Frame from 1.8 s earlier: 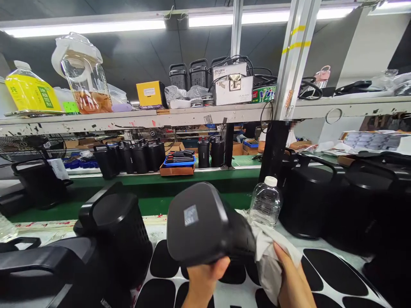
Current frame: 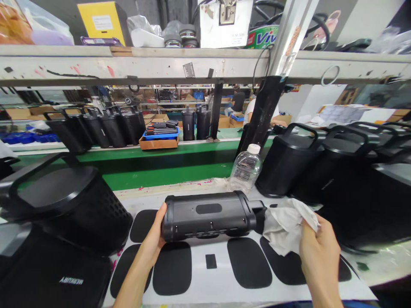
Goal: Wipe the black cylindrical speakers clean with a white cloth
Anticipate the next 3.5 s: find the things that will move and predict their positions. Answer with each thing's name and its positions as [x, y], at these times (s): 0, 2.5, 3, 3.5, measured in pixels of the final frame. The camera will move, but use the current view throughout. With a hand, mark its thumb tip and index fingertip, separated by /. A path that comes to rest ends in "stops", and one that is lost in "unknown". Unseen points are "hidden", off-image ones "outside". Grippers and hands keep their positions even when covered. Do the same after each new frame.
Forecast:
black cylindrical speaker with handle: [211, 216] [215, 238] [226, 240] [213, 249]
white cloth: [287, 226] [266, 210] [183, 246] [286, 233]
left hand: [166, 204]/[177, 209] [177, 272]/[155, 217] [177, 274]/[159, 224] [178, 277]/[155, 224]
right hand: [301, 218]/[300, 213] [265, 205]/[261, 204] [184, 276]/[165, 245] [279, 218]/[277, 226]

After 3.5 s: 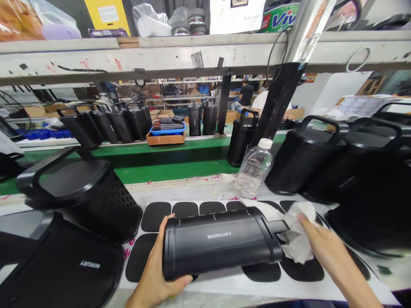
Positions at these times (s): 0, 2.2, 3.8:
black cylindrical speaker with handle: [222, 243] [214, 231] [215, 229]
white cloth: [298, 231] hidden [310, 141]
clear plastic bottle with white cap: [254, 169] [254, 169] [262, 158]
left hand: [187, 268]/[164, 217] [176, 263]/[159, 217] [176, 266]/[159, 217]

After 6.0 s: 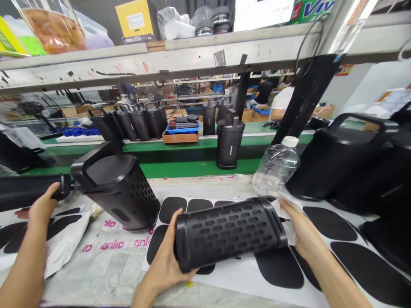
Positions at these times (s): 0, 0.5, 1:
black cylindrical speaker with handle: [230, 233] [228, 223] [229, 225]
white cloth: [286, 222] [296, 213] [217, 226]
left hand: [192, 260]/[174, 211] [199, 246]/[177, 205] [196, 240]/[181, 208]
right hand: [277, 199]/[273, 201] [288, 206]/[284, 204] [204, 238]/[195, 212]

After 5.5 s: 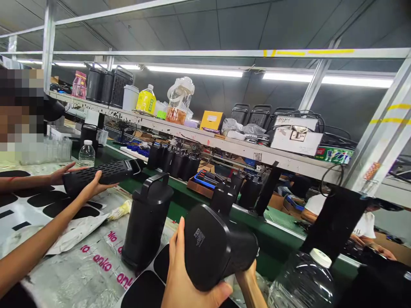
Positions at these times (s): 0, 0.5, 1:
black cylindrical speaker with handle: [220, 246] [240, 253] [262, 260]

